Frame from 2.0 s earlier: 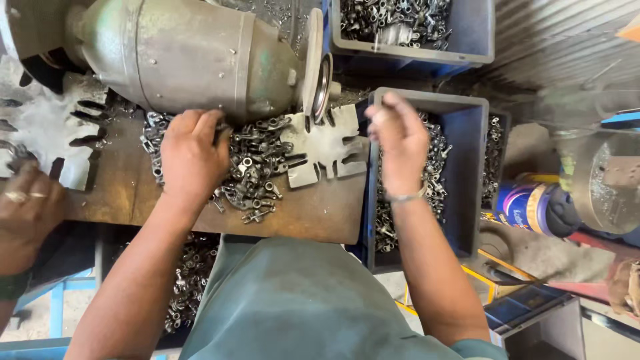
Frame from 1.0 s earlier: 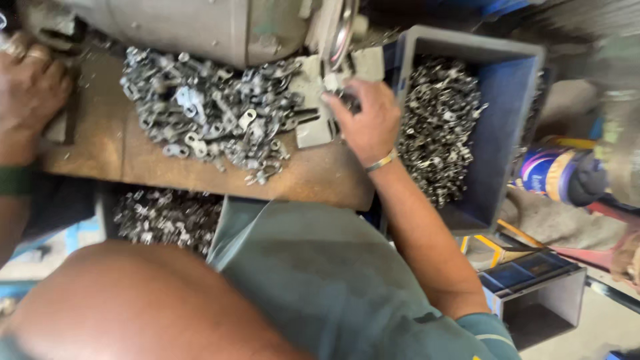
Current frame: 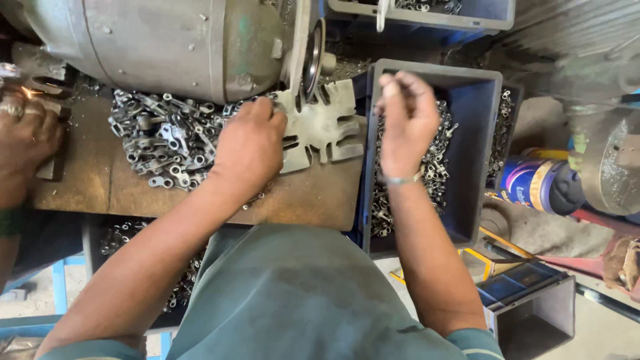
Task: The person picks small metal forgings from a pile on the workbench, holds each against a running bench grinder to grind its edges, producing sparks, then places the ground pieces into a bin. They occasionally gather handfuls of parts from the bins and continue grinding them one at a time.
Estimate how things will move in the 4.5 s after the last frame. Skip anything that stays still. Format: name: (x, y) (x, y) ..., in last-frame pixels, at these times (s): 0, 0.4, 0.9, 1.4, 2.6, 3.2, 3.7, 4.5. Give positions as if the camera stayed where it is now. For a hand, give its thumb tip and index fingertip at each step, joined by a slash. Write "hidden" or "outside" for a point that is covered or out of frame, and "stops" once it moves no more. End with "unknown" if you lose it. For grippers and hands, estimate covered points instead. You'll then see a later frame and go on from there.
small metal forging: hidden (302, 153) (307, 107) (310, 114) hidden hidden hidden hidden
small metal forging: hidden hidden hidden hidden hidden (284, 162) (309, 115) (292, 185)
left hand: (269, 134)/(268, 133) (298, 139)/(286, 149) (308, 189)/(299, 176) (289, 201)/(284, 189) (225, 165)/(228, 146) (282, 164)/(277, 146) (288, 194)/(286, 181) (272, 210)/(273, 175)
right hand: (371, 94)/(378, 85) (299, 165)/(311, 141) (302, 121)/(322, 115) (303, 129)/(321, 123) (295, 185)/(302, 177) (294, 168)/(295, 150) (302, 128)/(320, 119) (293, 193)/(311, 177)

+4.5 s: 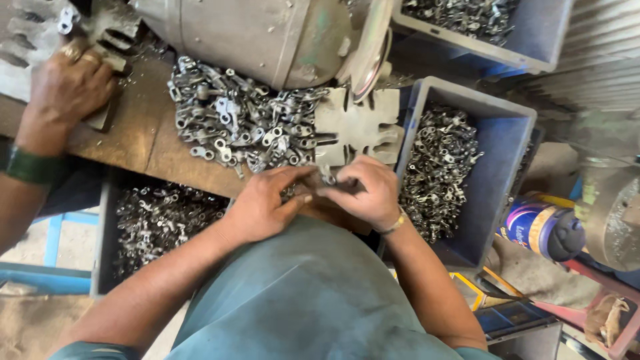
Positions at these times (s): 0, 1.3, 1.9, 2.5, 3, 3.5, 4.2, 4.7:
small metal forging: hidden (326, 159) (351, 115) (354, 120) hidden hidden hidden hidden
small metal forging: hidden hidden hidden hidden (307, 168) (319, 162) (353, 115) (357, 106)
handful of metal forgings: hidden hidden (301, 178) (294, 184) (276, 202) (285, 186) (310, 168) (301, 191)
left hand: (304, 200)/(310, 167) (309, 156)/(304, 155) (323, 180)/(320, 175) (315, 189)/(316, 172) (287, 214)/(281, 200) (308, 193)/(299, 170) (330, 174)/(323, 161) (320, 196)/(314, 186)
right hand: (324, 188)/(346, 176) (324, 182)/(341, 159) (341, 125)/(362, 122) (345, 133)/(366, 130) (307, 178)/(314, 158) (318, 167)/(339, 122) (344, 125)/(364, 118) (349, 117)/(371, 115)

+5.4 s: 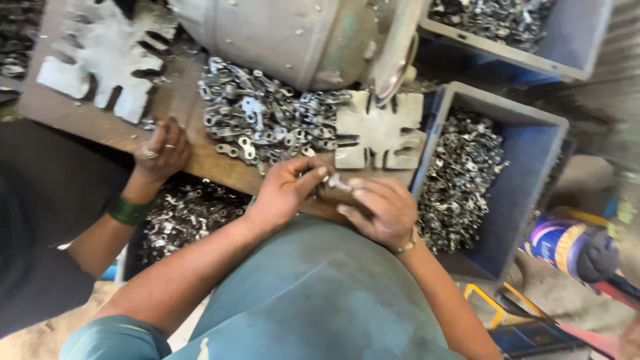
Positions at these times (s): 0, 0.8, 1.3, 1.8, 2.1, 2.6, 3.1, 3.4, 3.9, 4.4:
small metal forging: hidden hidden (341, 130) (339, 146) (373, 111) (375, 109) (353, 168) hidden hidden hidden
small metal forging: hidden hidden hidden hidden hidden hidden hidden (367, 138) (382, 116) (351, 169)
handful of metal forgings: hidden hidden hidden (313, 181) (309, 208) (308, 205) (326, 164) (311, 168) (312, 183) (322, 168)
left hand: (322, 169)/(328, 170) (270, 112)/(268, 92) (323, 134)/(307, 128) (326, 158)/(327, 156) (330, 184)/(332, 182) (330, 190)/(327, 188) (352, 170)/(339, 152) (334, 171)/(325, 169) (330, 187)/(329, 180) (349, 173)/(338, 157)
right hand: (342, 202)/(360, 188) (336, 184)/(342, 177) (337, 144)/(349, 111) (345, 162)/(361, 149) (364, 120)/(386, 118) (367, 117)/(388, 117) (360, 180)/(362, 176) (362, 146)/(381, 148) (376, 122)/(401, 115) (362, 178)/(361, 175)

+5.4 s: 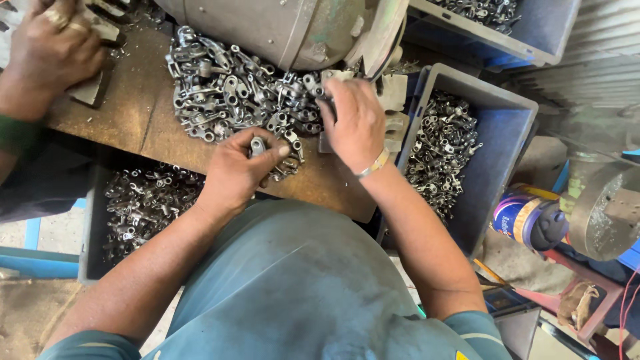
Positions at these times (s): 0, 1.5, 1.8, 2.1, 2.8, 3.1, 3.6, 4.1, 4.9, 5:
small metal forging: hidden (362, 87) (362, 116) (342, 147) hidden hidden hidden hidden hidden hidden
small metal forging: hidden hidden hidden hidden (292, 89) (314, 122) (353, 117) (363, 88) (339, 163) (336, 165)
handful of metal forgings: (268, 157) (308, 181) (303, 170) (311, 150) (263, 165) (277, 150) (309, 144) (304, 166) stops
left hand: (285, 150)/(280, 148) (328, 168)/(323, 175) (329, 174)/(321, 167) (338, 157)/(332, 137) (255, 147)/(263, 142) (298, 146)/(297, 133) (335, 142)/(330, 140) (329, 169)/(320, 165) (326, 169)/(331, 142) (327, 172)/(333, 154)
right hand: (322, 102)/(328, 84) (351, 94)/(376, 95) (355, 127)/(375, 130) (353, 169)/(356, 166) (287, 97)/(305, 81) (325, 130)/(343, 105) (348, 128)/(369, 122) (354, 95)/(378, 100) (350, 179)/(351, 176) (346, 182)/(349, 178)

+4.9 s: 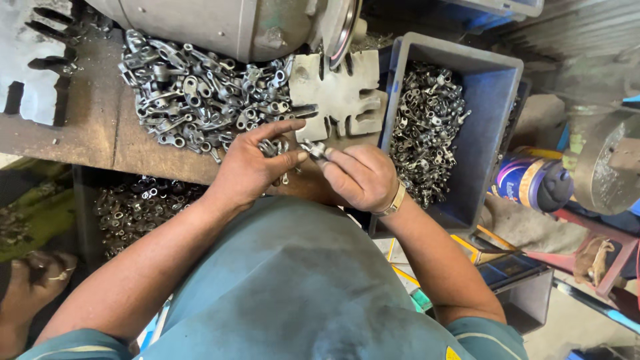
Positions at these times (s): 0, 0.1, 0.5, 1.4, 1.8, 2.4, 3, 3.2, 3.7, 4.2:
small metal forging: hidden hidden hidden (328, 85) (331, 73) (333, 112) hidden hidden hidden hidden
small metal forging: hidden hidden hidden hidden hidden hidden (333, 98) (334, 76) (351, 145) hidden
handful of metal forgings: (274, 153) (277, 155) (244, 171) (235, 176) (252, 183) (262, 182) (291, 145) (288, 160) (322, 157) hidden
left hand: (302, 158)/(305, 130) (304, 161)/(309, 142) (238, 170)/(243, 150) (240, 178)/(241, 155) (260, 186)/(262, 165) (275, 182)/(278, 165) (315, 154)/(313, 130) (306, 170)/(304, 156) (342, 148)/(347, 138) outside
right hand: (328, 166)/(327, 162) (324, 169)/(325, 165) (288, 116)/(302, 103) (319, 101)/(342, 81) (324, 81)/(346, 80) (333, 124)/(347, 124) (329, 108)/(342, 104) (329, 88)/(354, 79) (362, 160)/(378, 151) (384, 193)/(393, 189)

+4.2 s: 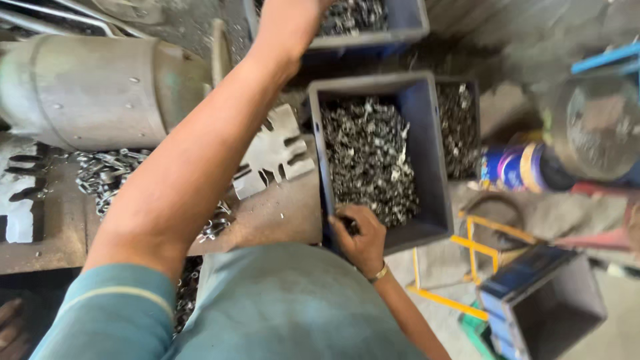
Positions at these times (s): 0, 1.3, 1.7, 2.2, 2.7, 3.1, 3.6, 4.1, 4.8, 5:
grey plastic bin of forgings: (380, 162) (380, 162) (380, 162) (380, 162) (380, 162) (380, 162) (380, 162) (381, 156) (407, 148) (390, 163)
handful of metal forgings: hidden hidden (384, 174) (383, 170) (330, 211) hidden hidden hidden hidden hidden
left hand: outside (385, 200)/(398, 170) (388, 185)/(397, 174) (399, 182)/(392, 156) (339, 202)/(339, 190) (219, 191)/(193, 155) (219, 206)/(197, 167) (363, 262)/(365, 245) (372, 237)/(383, 228) (371, 271)/(372, 265)
right hand: (333, 219)/(340, 213) (419, 198)/(425, 198) (414, 198)/(420, 198) (417, 200)/(421, 201) (406, 196)/(413, 195) (400, 195)/(407, 194) (357, 248)/(362, 225) (402, 245)/(397, 233) (442, 240)/(447, 226) (416, 253)/(416, 251)

